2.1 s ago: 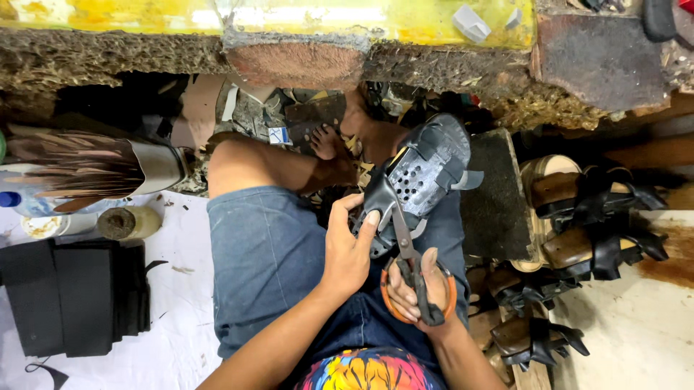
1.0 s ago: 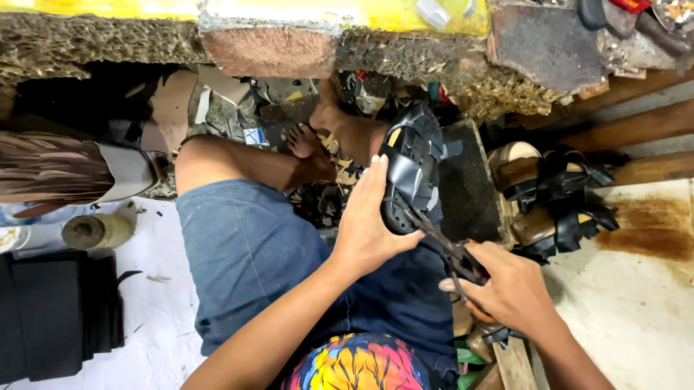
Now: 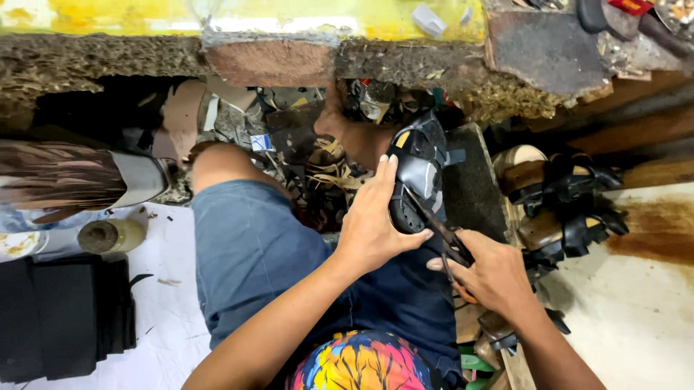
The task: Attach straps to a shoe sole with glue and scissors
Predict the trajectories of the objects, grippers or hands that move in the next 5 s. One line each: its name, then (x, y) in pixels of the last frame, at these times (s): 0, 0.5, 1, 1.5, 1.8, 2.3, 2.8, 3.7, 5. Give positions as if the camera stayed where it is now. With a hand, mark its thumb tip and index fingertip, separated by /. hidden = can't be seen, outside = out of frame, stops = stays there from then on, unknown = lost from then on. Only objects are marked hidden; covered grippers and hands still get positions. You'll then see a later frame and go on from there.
black strapped sandal on a shoe last: (416, 173) (415, 174) (358, 183) (351, 188) (356, 193) (352, 208) (335, 209) (347, 216) (345, 211)
orange-handled scissors: (450, 241) (454, 245) (435, 148) (433, 153) (438, 158) (428, 251) (401, 214) (395, 212) (415, 218)
light grey strap offcut: hidden hidden hidden hidden hidden (332, 242) (325, 254) (336, 252) (269, 290)
left hand: (427, 233)/(392, 156) (409, 236)/(387, 151) (325, 231)/(318, 179) (312, 167)/(305, 169) (314, 184)/(299, 188) (324, 206)/(331, 184) (312, 216)/(323, 191) (327, 215)/(336, 196) (315, 197)/(336, 184)
right hand: (435, 267)/(456, 243) (447, 272)/(461, 246) (418, 169)/(422, 157) (408, 174)/(416, 168) (414, 188)/(424, 175) (429, 260)/(444, 256) (391, 236)/(431, 212) (386, 221)/(414, 240) (414, 226)/(432, 248)

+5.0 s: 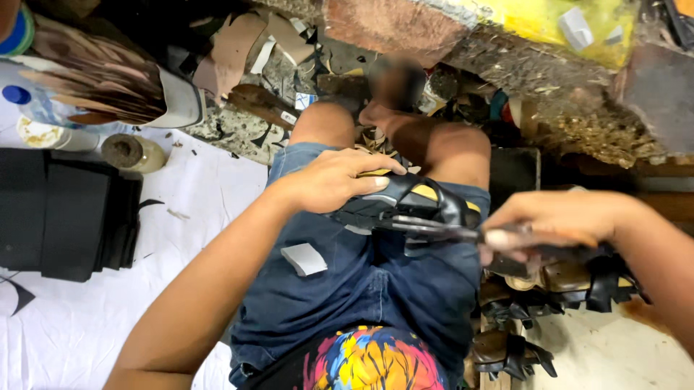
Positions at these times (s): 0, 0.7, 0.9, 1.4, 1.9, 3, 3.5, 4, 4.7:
black strapped sandal on a shoe last: (406, 204) (398, 201) (408, 203) (394, 199) (415, 198) (421, 182) (418, 180) (394, 193) (393, 237)
orange-handled scissors: (483, 234) (472, 213) (544, 193) (481, 202) (549, 107) outside stops
left hand: (381, 181)/(402, 172) (378, 183)/(399, 175) (386, 189)/(399, 175) (342, 141)/(347, 147) (398, 204)/(400, 195) (381, 141)/(394, 125) (369, 130)/(386, 126) (423, 103)/(427, 112) (456, 212)/(404, 216)
right hand: (488, 244)/(488, 268) (482, 227)/(492, 242) (551, 211)/(514, 226) (454, 225)/(474, 210) (526, 129)/(559, 115) (417, 225)/(442, 196) (566, 160)/(581, 147) (488, 211)/(500, 189) outside

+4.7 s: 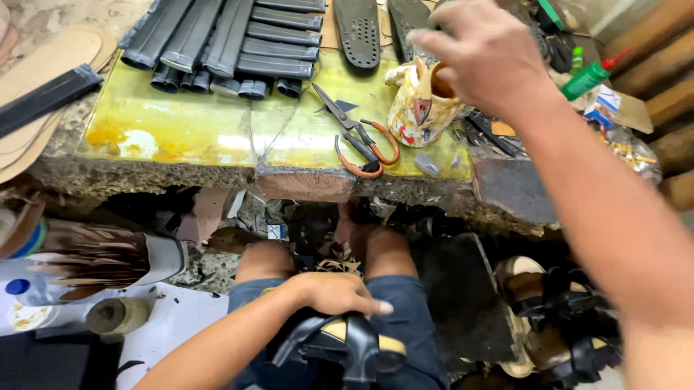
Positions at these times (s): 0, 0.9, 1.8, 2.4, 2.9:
black strapped sandal on a shoe last: (345, 344) (354, 312) (343, 313) (352, 319) (339, 321)
glue brush with red-tipped handle: hidden (452, 57) (397, 290) (411, 290) (435, 281)
left hand: (390, 309)/(354, 322) (317, 244)/(342, 249) (332, 263)/(337, 252) (359, 277)/(362, 276) (338, 284)/(347, 284)
right hand: (450, 56)/(430, 43) (482, 64)/(503, 65) (373, 283)/(383, 282) (395, 283)/(403, 280) (397, 279)/(402, 275)

